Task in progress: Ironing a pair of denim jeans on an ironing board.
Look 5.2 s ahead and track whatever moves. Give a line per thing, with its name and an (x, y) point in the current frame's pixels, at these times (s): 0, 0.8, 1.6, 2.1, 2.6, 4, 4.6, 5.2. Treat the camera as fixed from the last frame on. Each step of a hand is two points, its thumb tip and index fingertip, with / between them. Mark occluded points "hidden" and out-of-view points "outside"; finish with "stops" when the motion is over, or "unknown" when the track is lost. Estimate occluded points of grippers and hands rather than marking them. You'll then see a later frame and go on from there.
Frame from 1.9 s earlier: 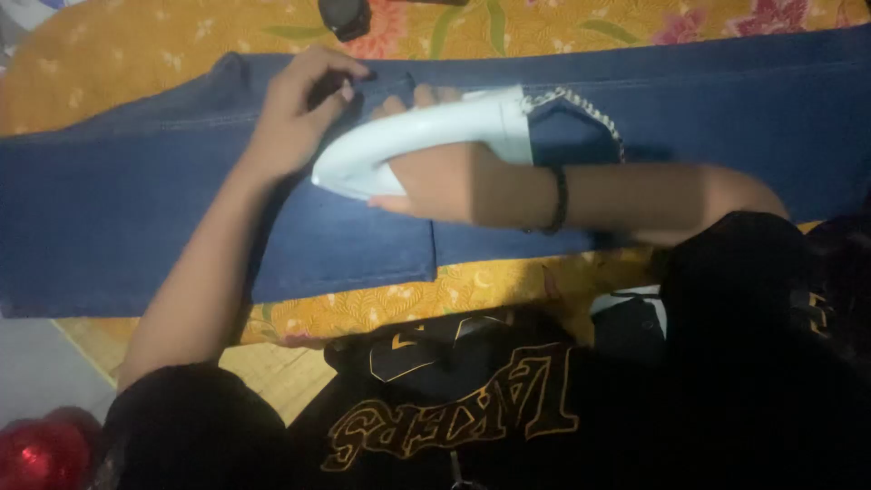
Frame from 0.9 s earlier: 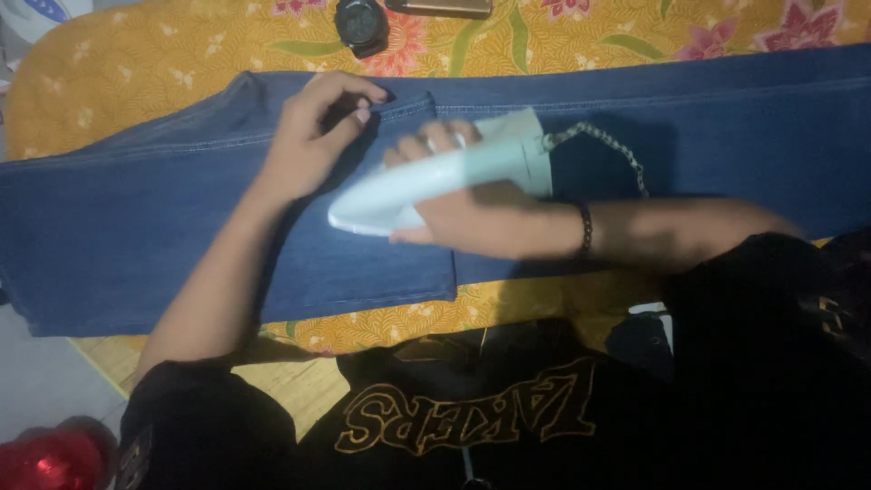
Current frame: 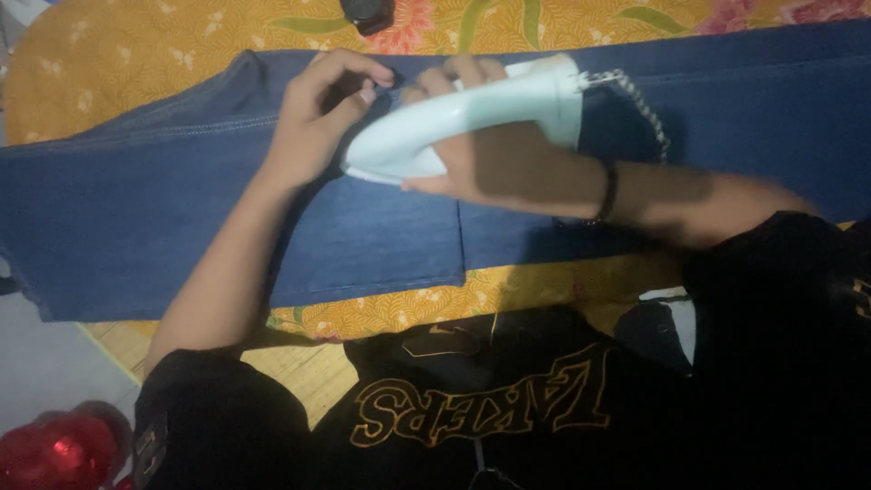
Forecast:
white and pale green clothes iron: (472, 116) (481, 140) (479, 158) (484, 136) (483, 129) (490, 128) (481, 153) (479, 158)
left hand: (371, 97)/(382, 80) (375, 104)/(386, 84) (379, 117)/(387, 93) (379, 121)/(388, 97) (377, 117)/(388, 93) (381, 122)/(392, 100) stops
right hand: (412, 185)/(411, 97) (422, 204)/(422, 117) (426, 214)/(420, 139) (426, 194)/(427, 112) (423, 189)/(425, 111) (426, 187)/(426, 106) (420, 206)/(424, 133) (421, 219)/(421, 136)

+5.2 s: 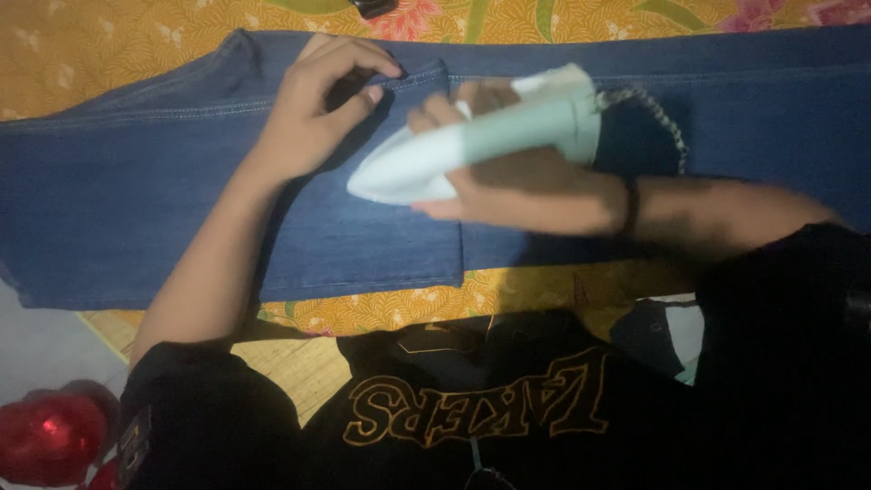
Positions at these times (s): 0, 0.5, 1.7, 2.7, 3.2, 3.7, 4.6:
white and pale green clothes iron: (480, 139) (473, 176) (472, 164) (490, 110) (482, 124) (481, 133) (480, 157)
right hand: (418, 201)/(421, 113) (420, 249)/(407, 165) (418, 241)/(400, 160) (420, 178)/(422, 81) (416, 194)/(419, 99) (419, 204)/(417, 111) (423, 230)/(414, 148)

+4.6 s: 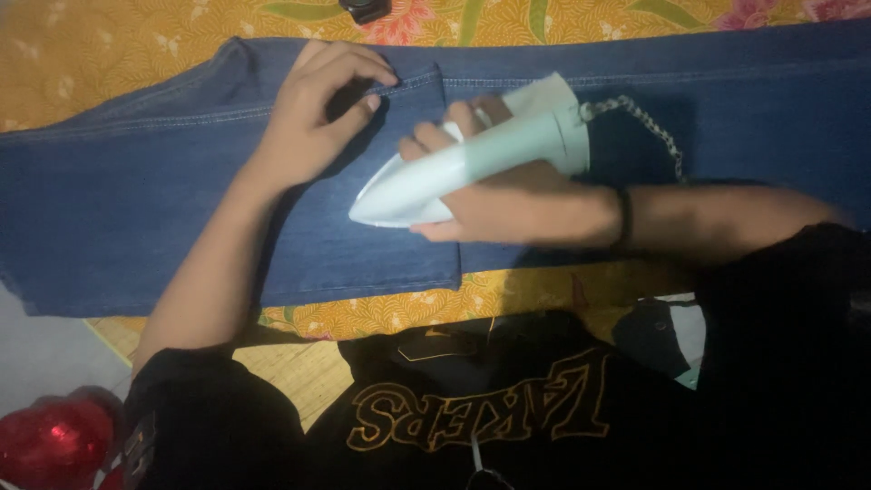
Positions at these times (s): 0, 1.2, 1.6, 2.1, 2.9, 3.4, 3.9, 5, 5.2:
white and pale green clothes iron: (476, 157) (482, 127) (476, 159) (472, 163) (470, 158) (469, 173) (476, 145) (469, 141) (481, 114)
right hand: (421, 230)/(411, 149) (418, 188)/(432, 112) (416, 231)/(414, 145) (413, 231)/(413, 143) (409, 222)/(414, 137) (412, 244)/(406, 161) (415, 207)/(419, 123) (409, 208)/(409, 119) (412, 179)/(423, 85)

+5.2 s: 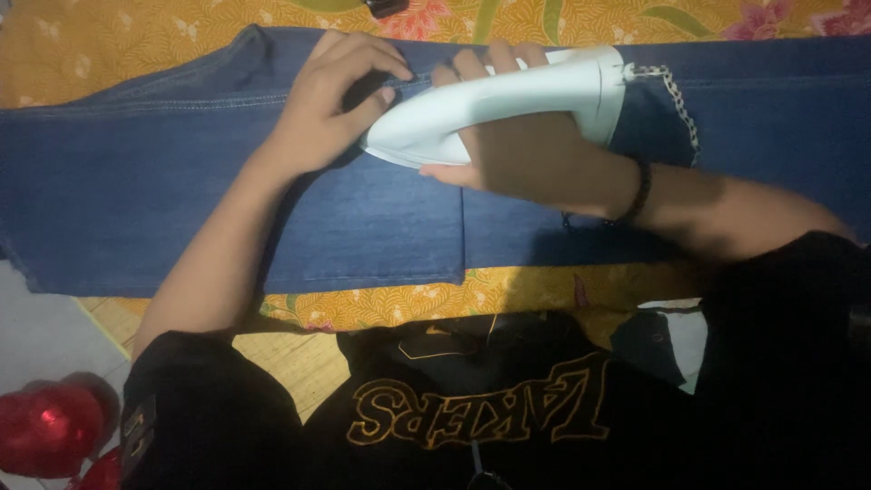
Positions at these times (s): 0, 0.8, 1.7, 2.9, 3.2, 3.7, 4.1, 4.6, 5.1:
white and pale green clothes iron: (501, 105) (495, 108) (480, 137) (595, 86) (641, 71) (625, 94) (645, 90) (640, 105) (678, 70)
left hand: (388, 98)/(400, 77) (387, 97)/(397, 76) (383, 98)/(395, 78) (425, 129)/(454, 79) (414, 135)/(448, 89) (473, 108)/(506, 68) (487, 117)/(507, 79) (465, 110)/(489, 65) (474, 117)/(498, 67)
right hand: (430, 168)/(445, 74) (426, 169)/(437, 76) (420, 208)/(425, 129) (501, 146)/(530, 66) (543, 124)/(578, 47) (533, 169)/(553, 81) (549, 153)/(583, 62) (546, 163)/(579, 79) (570, 121)/(629, 32)

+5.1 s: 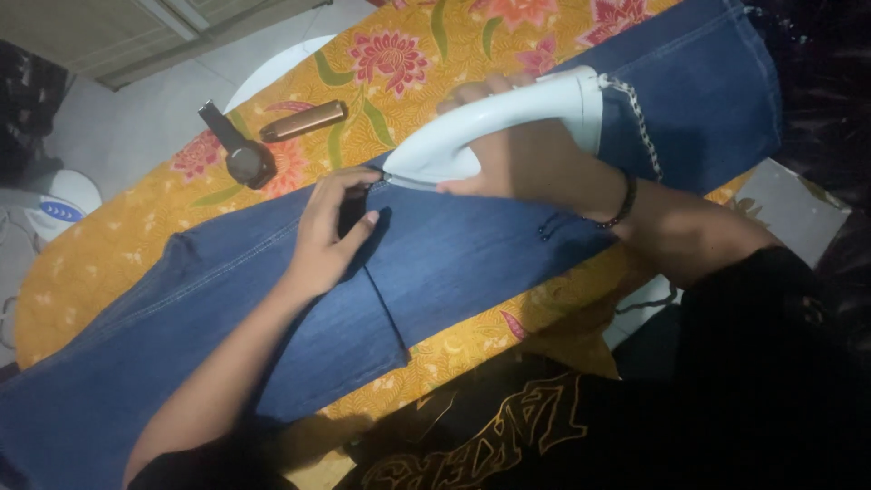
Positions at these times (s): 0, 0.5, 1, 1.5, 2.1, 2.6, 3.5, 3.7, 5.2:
white and pale green clothes iron: (501, 122) (492, 152) (496, 145) (503, 133) (502, 142) (497, 157) (497, 160) (494, 168) (512, 117)
right hand: (445, 191)/(445, 117) (442, 224)/(433, 153) (444, 217)/(436, 144) (447, 201)/(448, 131) (446, 212)/(442, 141) (448, 229)/(439, 158) (448, 228)/(441, 160) (446, 241)/(434, 170) (446, 177)/(460, 100)

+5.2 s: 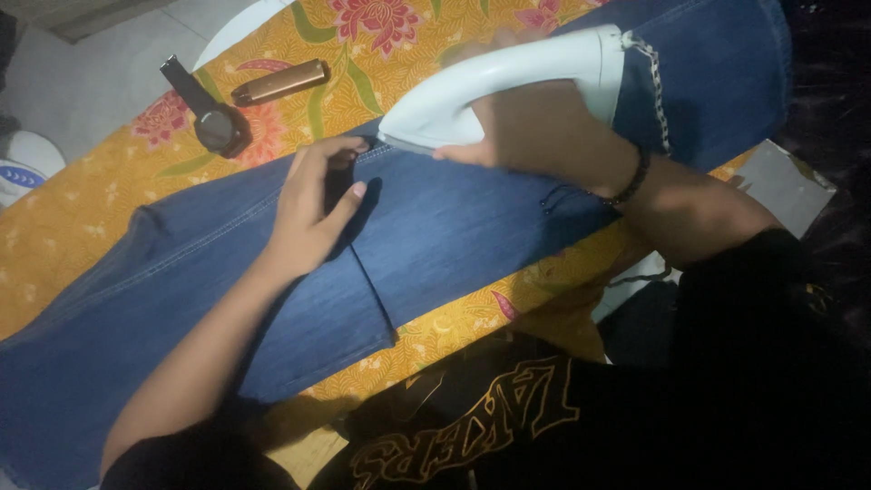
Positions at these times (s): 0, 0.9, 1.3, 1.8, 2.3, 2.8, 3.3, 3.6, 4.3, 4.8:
white and pale green clothes iron: (509, 82) (524, 75) (502, 115) (511, 103) (537, 62) (530, 196) (706, 130) (612, 170) (698, 123) (670, 140)
left hand: (360, 188)/(355, 143) (363, 185)/(358, 143) (368, 186)/(363, 143) (373, 192)/(364, 141) (387, 197)/(376, 140) (402, 186)/(386, 125) (424, 207)/(418, 148) (413, 193)/(406, 135) (469, 211)/(453, 143) (476, 214)/(452, 135)
right hand: (438, 147)/(454, 61) (449, 138)/(457, 70) (443, 185)/(443, 109) (446, 172)/(449, 99) (463, 133)/(469, 51) (457, 237)/(492, 165) (609, 123)/(662, 118) (540, 171)/(577, 128) (616, 103)/(662, 115) (585, 143)/(616, 123)

